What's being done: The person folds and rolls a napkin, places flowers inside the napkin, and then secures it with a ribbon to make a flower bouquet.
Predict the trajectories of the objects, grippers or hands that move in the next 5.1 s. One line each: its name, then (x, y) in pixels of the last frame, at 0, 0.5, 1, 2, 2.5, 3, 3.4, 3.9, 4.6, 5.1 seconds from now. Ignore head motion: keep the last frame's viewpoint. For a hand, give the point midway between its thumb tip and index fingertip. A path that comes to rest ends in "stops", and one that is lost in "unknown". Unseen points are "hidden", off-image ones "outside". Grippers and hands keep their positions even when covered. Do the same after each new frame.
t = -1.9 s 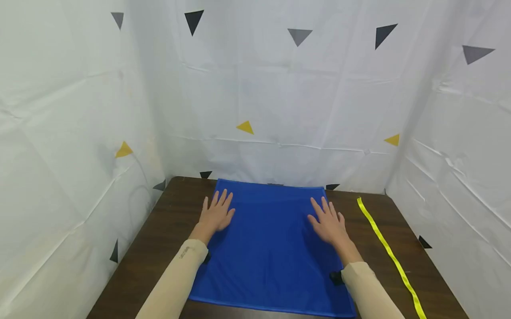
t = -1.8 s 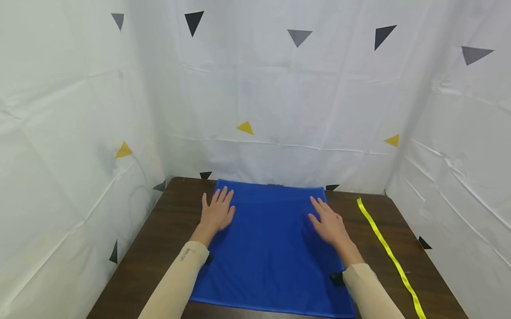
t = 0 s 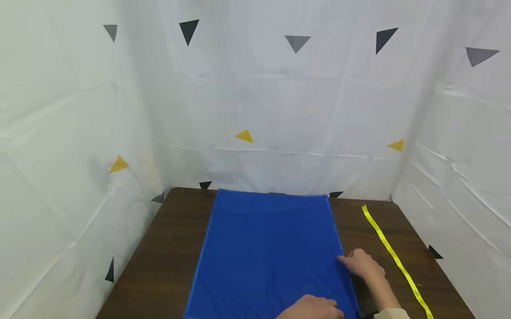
blue cloth napkin: (271, 251) (272, 251) (272, 252) (271, 251) (272, 251) (272, 251) (271, 249) (268, 249) (269, 245) (266, 242)
left hand: outside outside outside (339, 318) (337, 311) (331, 303) (325, 296) (307, 277) (294, 257) (285, 240)
right hand: (341, 258) (339, 266) (337, 263) (337, 265) (337, 265) (335, 263) (334, 261) (328, 255) (322, 241) (318, 232)

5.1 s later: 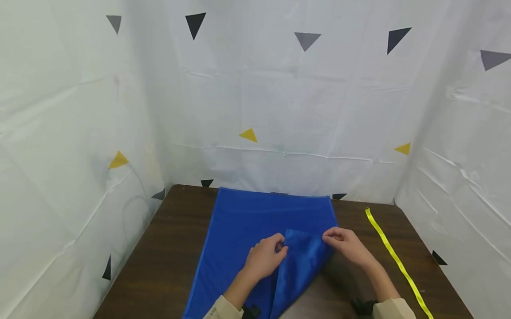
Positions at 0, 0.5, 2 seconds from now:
left hand: (288, 242) (280, 233) (263, 210)
right hand: (321, 234) (316, 228) (298, 210)

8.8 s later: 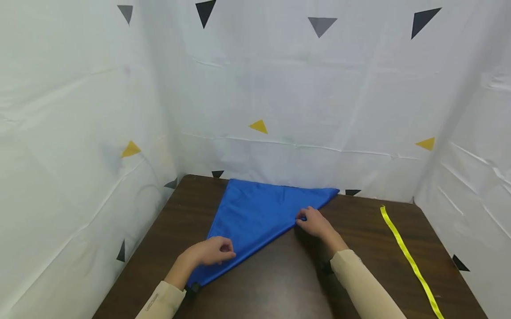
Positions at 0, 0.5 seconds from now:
left hand: (237, 252) (225, 270)

